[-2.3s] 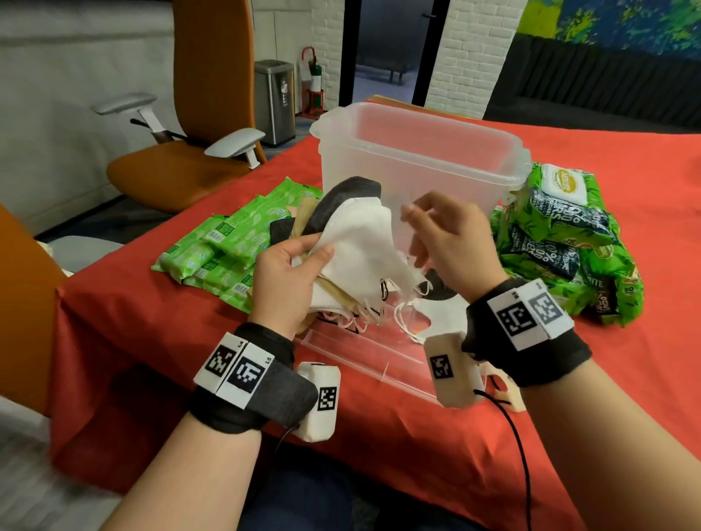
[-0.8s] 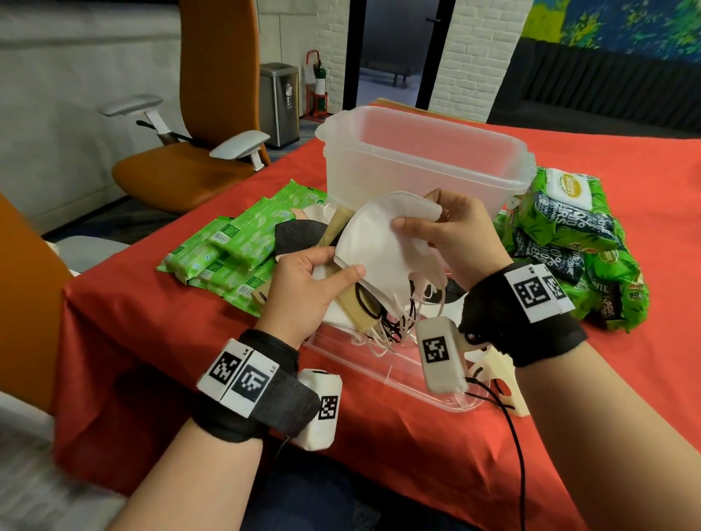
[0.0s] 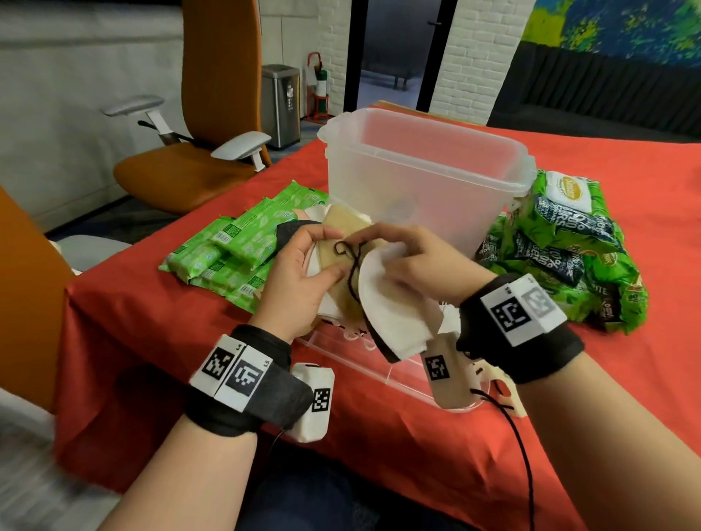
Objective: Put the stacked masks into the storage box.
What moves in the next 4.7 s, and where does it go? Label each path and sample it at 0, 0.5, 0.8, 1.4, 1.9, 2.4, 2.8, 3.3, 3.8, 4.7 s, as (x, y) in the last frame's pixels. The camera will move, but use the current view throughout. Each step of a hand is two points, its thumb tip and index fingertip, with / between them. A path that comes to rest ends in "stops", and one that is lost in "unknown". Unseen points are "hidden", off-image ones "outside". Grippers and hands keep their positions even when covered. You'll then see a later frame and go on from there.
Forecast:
stack of face masks: (370, 287) (372, 273) (357, 281) (351, 280) (365, 266) (368, 255) (355, 280) (359, 270) (359, 267) (360, 258)
left hand: (347, 267)/(343, 237) (332, 267)/(341, 251) (350, 255)/(359, 259) (361, 272)/(330, 215) (350, 259)/(351, 244) (336, 264)/(352, 226) (304, 216)/(350, 229) (352, 257)/(351, 227) (338, 274)/(348, 219) (329, 245)/(310, 224)
right hand: (392, 264)/(350, 246) (409, 237)/(386, 208) (369, 263)/(350, 183) (350, 251)/(359, 232) (364, 244)/(374, 198) (375, 230)/(396, 177) (367, 273)/(348, 258) (363, 249)/(369, 196) (359, 252)/(380, 191) (363, 264)/(378, 220)

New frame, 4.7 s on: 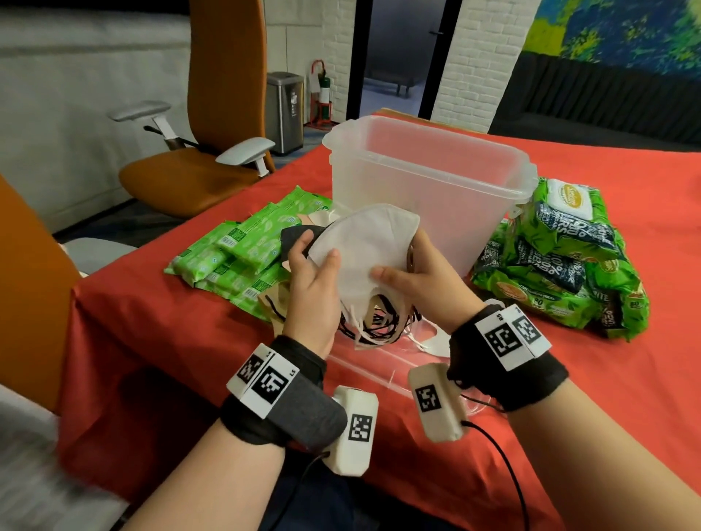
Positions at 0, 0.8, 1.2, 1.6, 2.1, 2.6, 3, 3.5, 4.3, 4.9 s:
stack of face masks: (364, 263) (375, 288) (381, 297) (380, 298) (377, 298) (378, 301) (375, 302) (347, 292) (369, 281) (363, 279)
cream yellow face mask: (502, 399) (502, 399) (502, 399) (520, 369) (438, 339) (438, 339) (433, 351) (434, 320) (412, 312) (393, 305)
white face mask: (436, 343) (436, 343) (436, 343) (436, 343) (491, 336) (487, 330) (452, 316) (461, 283) (417, 211) (428, 230)
black face mask: hidden hidden (453, 294) (453, 294) (453, 294) (453, 294) (449, 296) (438, 274) (414, 226) (432, 229)
left hand: (333, 250)/(314, 229) (371, 288)/(369, 273) (375, 297)/(382, 283) (374, 299)/(379, 285) (372, 300)/(379, 285) (370, 303)/(377, 288) (369, 303)/(375, 287) (336, 290)/(344, 272) (400, 270)/(387, 259) (361, 277)/(345, 235)
right hand: (366, 269)/(382, 225) (416, 322)/(410, 275) (486, 367)/(497, 312) (489, 346)/(511, 318) (458, 315)/(493, 302) (468, 317)/(485, 325) (437, 347)/(462, 338) (458, 310)/(460, 295) (399, 267)/(359, 262) (402, 255)/(400, 268)

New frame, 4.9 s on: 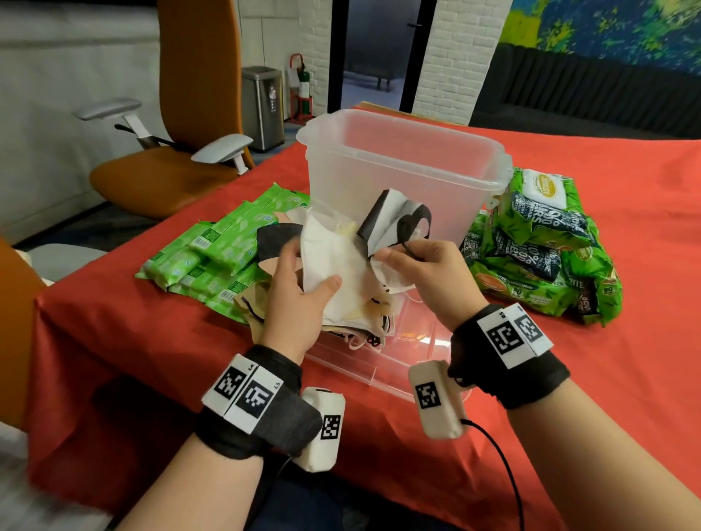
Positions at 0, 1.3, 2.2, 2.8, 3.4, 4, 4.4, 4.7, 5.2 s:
stack of face masks: (340, 276) (326, 274) (316, 270) (321, 278) (318, 273) (323, 279) (320, 276) (319, 282) (314, 285)
white face mask: (389, 224) (376, 323) (386, 299) (393, 283) hidden hidden hidden hidden hidden
black face mask: (407, 222) (370, 263) (407, 267) (402, 250) (356, 322) (357, 297) (353, 300) (363, 297) (371, 304)
left hand: (338, 274)/(319, 232) (350, 278)/(346, 256) (323, 265)/(322, 250) (311, 273)/(329, 260) (315, 287)/(334, 249) (339, 270)/(337, 257) (329, 276)/(335, 246) (318, 269)/(335, 257) (326, 251)/(337, 256)
right hand: (378, 250)/(378, 263) (359, 258)/(359, 204) (400, 262)/(408, 219) (384, 238)/(381, 229) (340, 297)/(320, 264) (365, 263)/(375, 255) (366, 278)/(379, 252) (374, 283)/(364, 269) (364, 279)/(354, 245)

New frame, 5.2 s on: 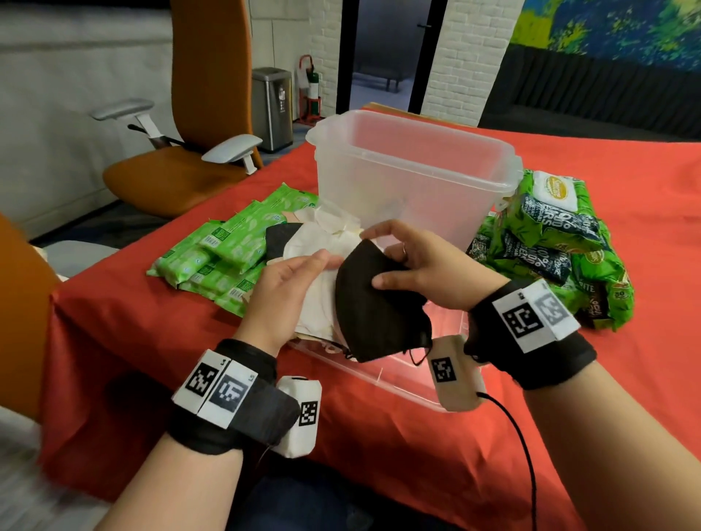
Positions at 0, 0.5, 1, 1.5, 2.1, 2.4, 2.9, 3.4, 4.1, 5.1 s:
stack of face masks: (322, 285) (328, 290) (325, 293) (325, 283) (326, 287) (328, 287) (329, 294) (332, 295) (352, 297) (350, 302)
black face mask: (378, 304) (375, 285) (349, 279) (362, 294) (372, 300) (372, 306) (372, 304) (381, 283) hidden hidden
left hand: (334, 250)/(345, 256) (345, 279)/(345, 263) (338, 277)/(341, 259) (350, 284)/(347, 262) (358, 286)/(356, 265) (360, 293)/(347, 263) (348, 276)/(347, 255) (329, 268)/(344, 265) (337, 262)/(330, 291) (351, 293)/(353, 266)
right hand: (372, 279)/(362, 245) (370, 261)/(380, 238) (377, 298)/(351, 295) (365, 256)/(380, 252) (366, 257)/(362, 223) (365, 281)/(368, 249) (373, 255)/(380, 248) (389, 237)/(403, 234) (369, 243)/(369, 219) (341, 258)/(363, 246)

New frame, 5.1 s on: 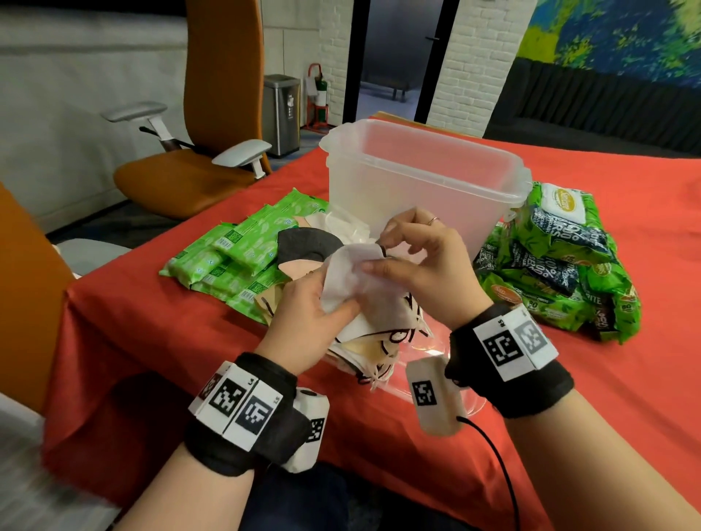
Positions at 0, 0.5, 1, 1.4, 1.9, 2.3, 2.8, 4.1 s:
stack of face masks: (364, 307) (369, 301) (351, 294) (345, 285) (365, 291) (362, 288) (356, 282) (357, 271)
cream yellow face mask: (367, 350) (369, 341) (356, 291) (356, 281) hidden hidden hidden hidden
white face mask: (367, 287) (369, 279) (413, 275) (411, 313) (371, 291) (367, 288) (357, 278) (357, 265)
left hand: (365, 297)/(368, 271) (369, 302)/(368, 273) (343, 289)/(354, 268) (334, 279)/(346, 260) (358, 289)/(357, 271) (356, 285)/(346, 253) (352, 274)/(351, 248) (333, 270)/(327, 229)
right hand: (357, 263)/(379, 252) (363, 268)/(360, 254) (420, 260)/(417, 245) (416, 297)/(398, 291) (373, 281)/(381, 241) (367, 275)/(369, 253) (369, 271)/(380, 232) (419, 303)/(397, 276)

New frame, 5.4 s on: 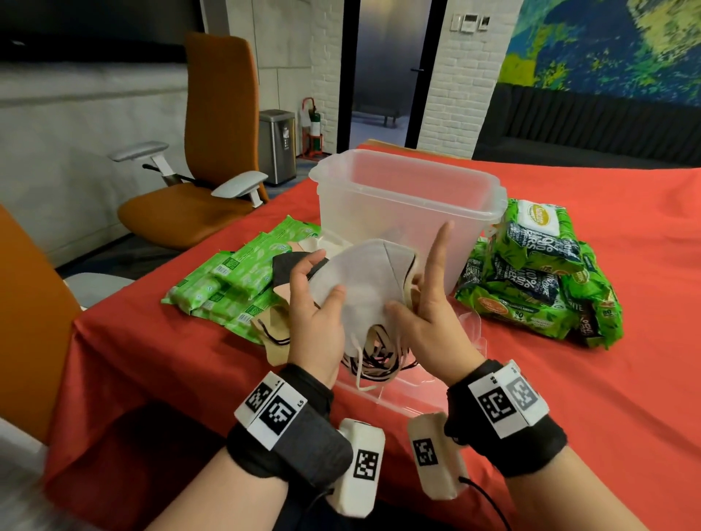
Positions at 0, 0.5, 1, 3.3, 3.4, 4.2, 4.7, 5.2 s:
stack of face masks: (367, 298) (371, 279) hidden (368, 211) (368, 211) (368, 211) hidden hidden
white face mask: (367, 287) (371, 269) hidden hidden hidden hidden hidden hidden
black face mask: (289, 266) (289, 266) (289, 266) (289, 266) (289, 266) (283, 257) (271, 209) (323, 279)
pink face mask: hidden hidden (298, 253) (298, 253) (298, 253) (315, 265) (342, 213) (349, 296)
left hand: (341, 284)/(330, 250) (327, 277)/(332, 264) unknown
right hand: (393, 304)/(444, 220) (397, 296)/(377, 251) unknown

